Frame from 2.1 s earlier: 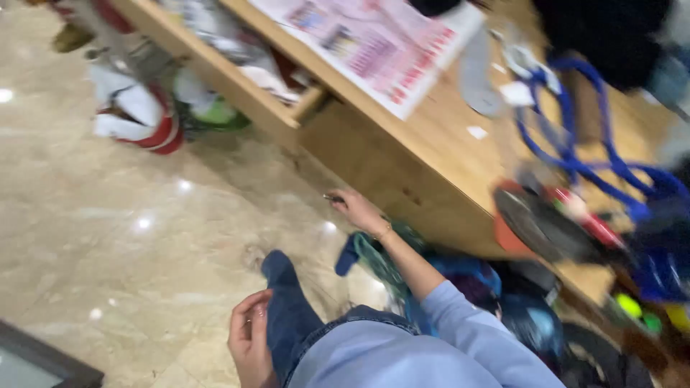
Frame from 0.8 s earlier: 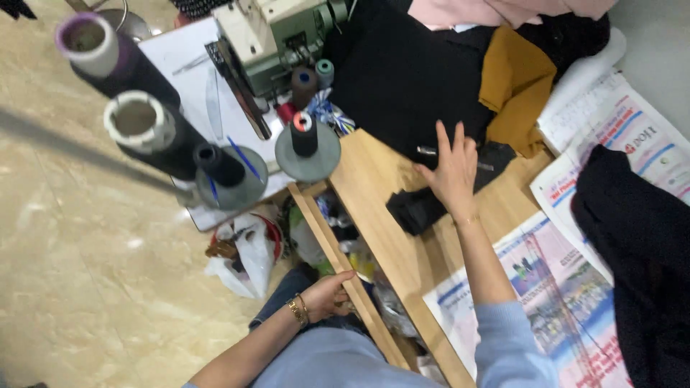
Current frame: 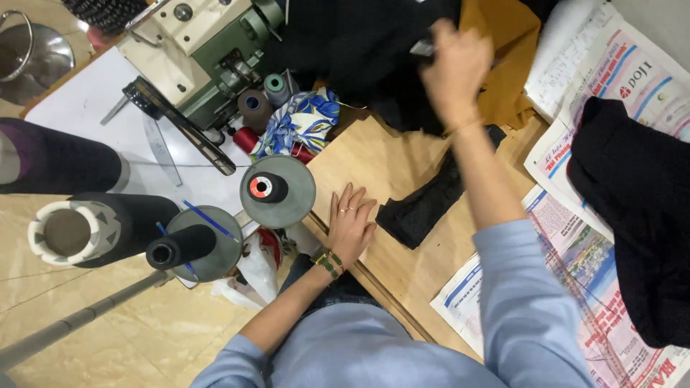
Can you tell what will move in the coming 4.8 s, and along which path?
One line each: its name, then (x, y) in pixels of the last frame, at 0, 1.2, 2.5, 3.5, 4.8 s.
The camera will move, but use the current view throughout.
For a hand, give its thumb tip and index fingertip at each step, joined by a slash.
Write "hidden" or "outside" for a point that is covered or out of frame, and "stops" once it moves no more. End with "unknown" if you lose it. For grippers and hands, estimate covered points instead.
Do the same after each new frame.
black pen: (424, 48) (372, 80) hidden (355, 68) (457, 144)
large folded black fabric: (383, 59) (482, 22) (482, 22) (482, 22) hidden
blue floral fabric with clip hanger: (300, 124) (295, 125) (350, 9) (301, 90) (360, 122)
long cream pattern piece with hole: hidden hidden hidden (340, 203) (369, 186)
left hand: (373, 223)/(375, 203) (378, 213)/(376, 188) (299, 133)/(290, 118) (318, 212)/(304, 202) (319, 220)/(322, 213)
right hand: (452, 65)/(442, 29) (350, 118)/(330, 86) (357, 7)/outside (350, 99)/(345, 39) (442, 120)/(445, 135)

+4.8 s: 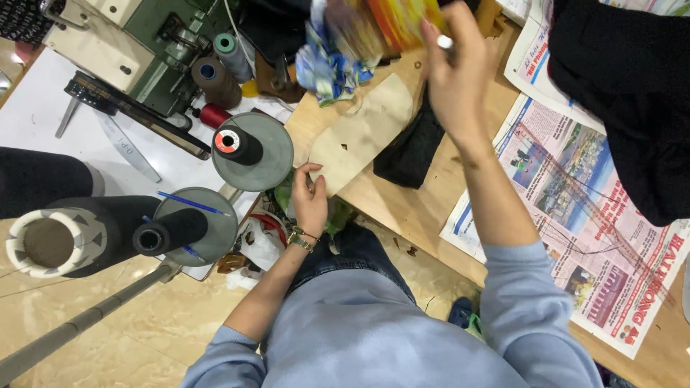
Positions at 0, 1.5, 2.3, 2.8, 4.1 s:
black pen: (445, 44) (377, 156) (597, 257) (633, 287) (651, 286)
long cream pattern piece with hole: (361, 131) (303, 230) (567, 206) (585, 221) (567, 237)
wide rounded beige pattern piece: hidden (358, 126) (372, 126) stops
left hand: (319, 179)/(320, 170) (277, 291)/(265, 273) (490, 217)/(492, 194) (523, 216)/(531, 192) (508, 212)/(512, 213)
right hand: (424, 20)/(431, 36) (373, 159)/(348, 135) (576, 243)/(603, 226) (613, 259)/(630, 256) (635, 269)/(645, 259)

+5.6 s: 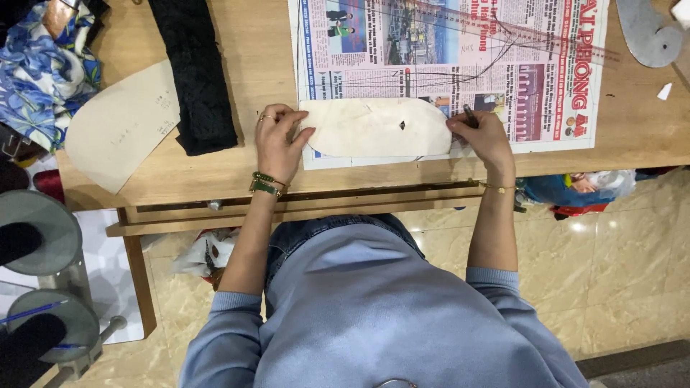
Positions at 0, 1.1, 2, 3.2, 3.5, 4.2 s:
black pen: (471, 116) (480, 105) (524, 24) (533, 83) outside outside
long cream pattern piece with hole: (375, 127) (384, 106) (278, 18) stops
clear ruler with red markings: (491, 28) (491, 28) (538, 45) (491, 83) (624, 55) (624, 55)
left hand: (312, 129)/(305, 115) (309, 127)/(295, 103) (301, 127)/(295, 112) (219, 92)/(186, 75) (280, 61)/(243, 33) outside
right hand: (445, 126)/(450, 124) (454, 109)/(460, 107) (506, 26)/(511, 24) (522, 64)/(534, 86) outside outside

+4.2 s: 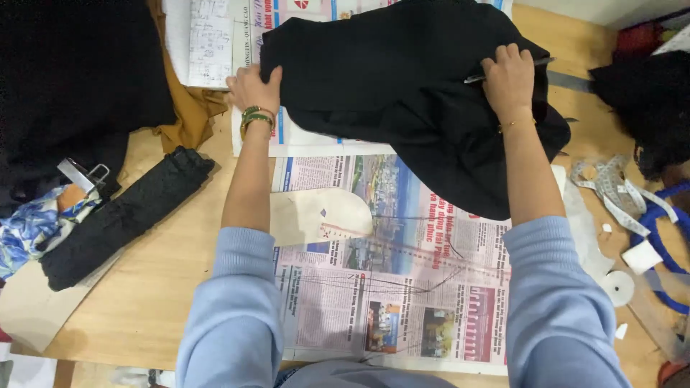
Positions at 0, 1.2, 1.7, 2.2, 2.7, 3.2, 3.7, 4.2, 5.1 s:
black pen: (507, 70) (495, 321) (518, 275) (525, 317) (515, 314) (520, 321) (520, 313) (516, 313) (520, 318)
black hooded garment: (420, 97) (402, 219) (395, 240) (396, 260) (381, 268) (372, 271) (379, 267) (376, 270) (387, 254)
left hand: (279, 66)/(263, 69) (275, 293)/(271, 292) (277, 247)/(275, 227) (282, 268)/(268, 238) (266, 278)/(258, 254) (264, 300)/(268, 292) (257, 283)/(250, 280) (250, 291)/(240, 295) (273, 305)/(275, 286)
right hand: (492, 72)/(489, 71) (490, 320)/(499, 303) (491, 277)/(502, 265) (508, 300)/(513, 308) (502, 307)/(513, 319) (507, 311)/(514, 334) (507, 308)/(515, 323) (503, 309)/(512, 324) (503, 313)/(513, 328)

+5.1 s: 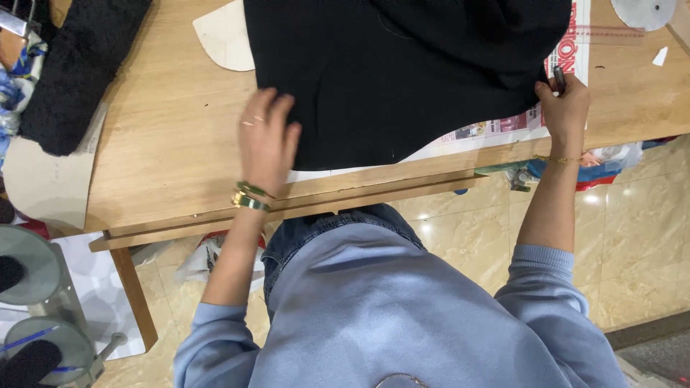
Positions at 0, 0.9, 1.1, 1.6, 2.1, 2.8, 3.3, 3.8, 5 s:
black pen: (560, 80) (328, 188) (318, 197) (308, 198) (409, 169) (605, 1) (562, 22) (521, 85) (435, 177)
black hooded garment: (399, 73) (378, 86) (378, 86) (378, 86) (378, 86) outside outside outside hidden
clear ruler with red markings: (606, 32) (606, 32) (606, 32) (606, 32) (606, 32) (518, 36) (466, 39) (486, 76) (366, 179)
left hand: (294, 124)/(289, 98) (281, 157)/(267, 126) (283, 162)/(266, 127) (283, 161)/(264, 125) (279, 149)/(255, 138) outside (257, 54)/(225, 25) (287, 197)/(280, 182) (302, 214)/(291, 184)
right hand: (539, 84)/(553, 93) (306, 184)/(312, 181) (297, 183)/(305, 185) (293, 182)/(297, 188) (432, 145)/(420, 127) outside (525, 38)/(543, 1) (516, 68)/(504, 77) (403, 182)/(423, 169)

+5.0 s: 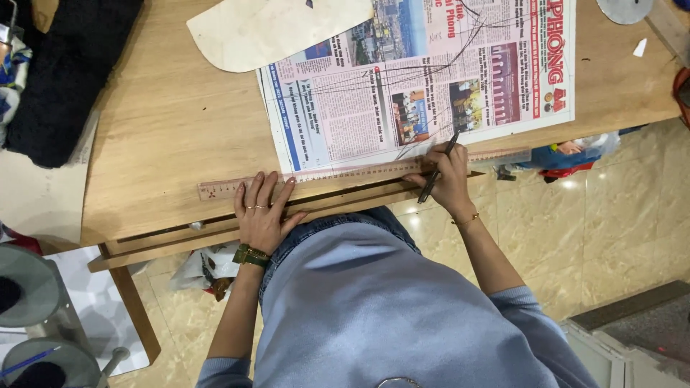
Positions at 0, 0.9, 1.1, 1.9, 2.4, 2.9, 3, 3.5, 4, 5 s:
black pen: (438, 168) (438, 168) (439, 167) (438, 166) (438, 166) (441, 169) (434, 165) (305, 153) (366, 155) (426, 152)
left hand: (307, 212)/(295, 181) (306, 209)/(295, 180) (306, 209)/(296, 180) (307, 209)/(293, 179) (306, 208)/(293, 178) (304, 204)/(292, 178) (306, 202)/(292, 177) (319, 214)/(308, 188) (329, 212)/(319, 179) (330, 207)/(321, 173)
right hand: (406, 174)/(425, 161) (409, 176)/(424, 160) (410, 176)/(424, 159) (410, 175)/(420, 156) (409, 174)/(421, 155) (427, 156)/(425, 145) (417, 147)/(407, 144) (280, 159)/(287, 163) (346, 161)/(354, 161) (402, 150)/(408, 155)

